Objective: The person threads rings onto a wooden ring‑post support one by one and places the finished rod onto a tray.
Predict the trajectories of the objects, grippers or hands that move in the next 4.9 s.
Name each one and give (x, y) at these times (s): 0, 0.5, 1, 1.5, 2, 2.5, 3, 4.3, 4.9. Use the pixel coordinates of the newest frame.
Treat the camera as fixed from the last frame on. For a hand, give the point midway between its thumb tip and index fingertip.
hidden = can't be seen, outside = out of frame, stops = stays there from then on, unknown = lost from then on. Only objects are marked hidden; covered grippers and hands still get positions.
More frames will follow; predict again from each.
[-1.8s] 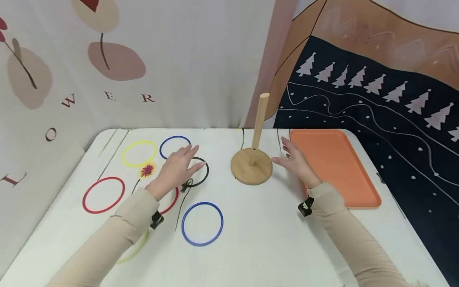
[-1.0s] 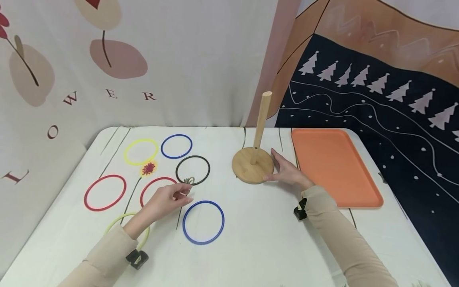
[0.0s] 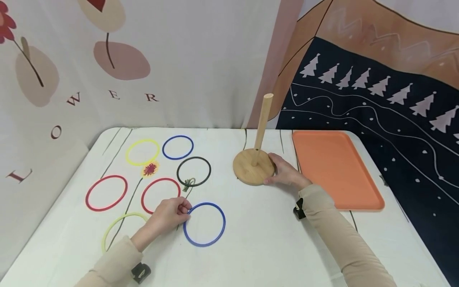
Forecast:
blue plastic ring: (204, 224) (203, 227) (207, 219) (211, 175) (237, 112) (255, 106) (248, 149) (254, 166) (254, 166)
left hand: (183, 214) (182, 214) (186, 208) (185, 171) (207, 114) (227, 109) (225, 147) (231, 163) (208, 161)

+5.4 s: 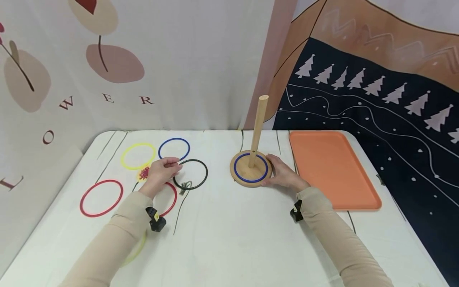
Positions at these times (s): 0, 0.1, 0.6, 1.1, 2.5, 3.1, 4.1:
black plastic ring: (191, 174) (191, 174) (191, 174) (192, 174) (214, 134) (248, 108) (248, 162)
left hand: (174, 164) (170, 165) (169, 169) (170, 170) (190, 134) (219, 109) (225, 158)

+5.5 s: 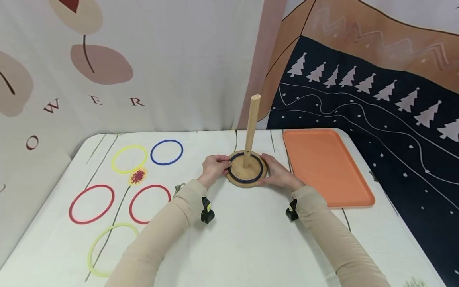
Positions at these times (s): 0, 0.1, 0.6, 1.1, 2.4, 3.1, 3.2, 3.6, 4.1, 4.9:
red plastic ring: (150, 204) (150, 204) (150, 204) (150, 204) (150, 204) (150, 204) (150, 204) (150, 204) (152, 200) (174, 162)
left hand: (224, 162) (224, 162) (224, 162) (209, 159) (148, 178) (129, 192) (129, 193) (129, 197) (130, 197) (150, 161)

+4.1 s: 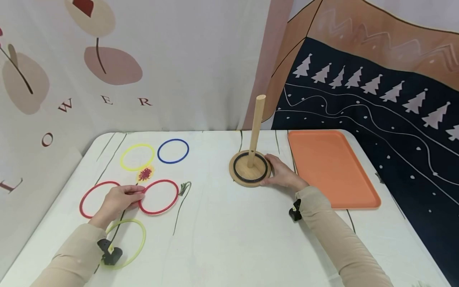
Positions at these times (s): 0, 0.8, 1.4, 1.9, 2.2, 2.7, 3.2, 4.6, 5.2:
red plastic ring: (158, 197) (180, 160) (223, 120) (248, 110) (255, 117) (246, 147) (249, 163) (251, 166) (251, 166)
left hand: (137, 194) (157, 159) (197, 121) (220, 111) (228, 118) (223, 147) (226, 159) (230, 159) (230, 160)

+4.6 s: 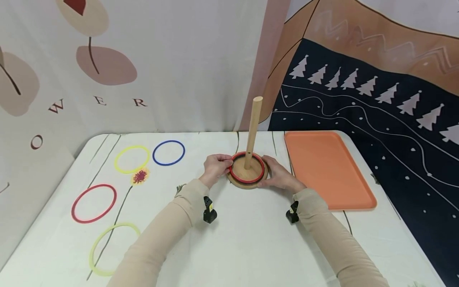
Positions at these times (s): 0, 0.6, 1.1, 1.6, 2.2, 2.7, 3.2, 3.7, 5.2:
yellow-green plastic ring: (115, 249) (115, 249) (115, 249) (115, 249) (115, 249) (115, 249) (115, 249) (115, 249) (157, 206)
left hand: (226, 161) (227, 162) (215, 161) (191, 171) (150, 198) (127, 212) (120, 222) (122, 224) (139, 195)

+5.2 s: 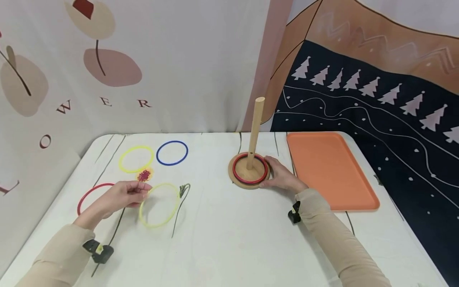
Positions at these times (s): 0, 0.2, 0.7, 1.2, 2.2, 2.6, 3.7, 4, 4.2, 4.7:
yellow-green plastic ring: (161, 205) (171, 181) (212, 133) (247, 110) (249, 162) (250, 165) stops
left hand: (143, 194) (152, 174) (187, 132) (218, 113) (225, 159) (228, 161) (229, 162) (229, 161) (226, 160) (213, 159)

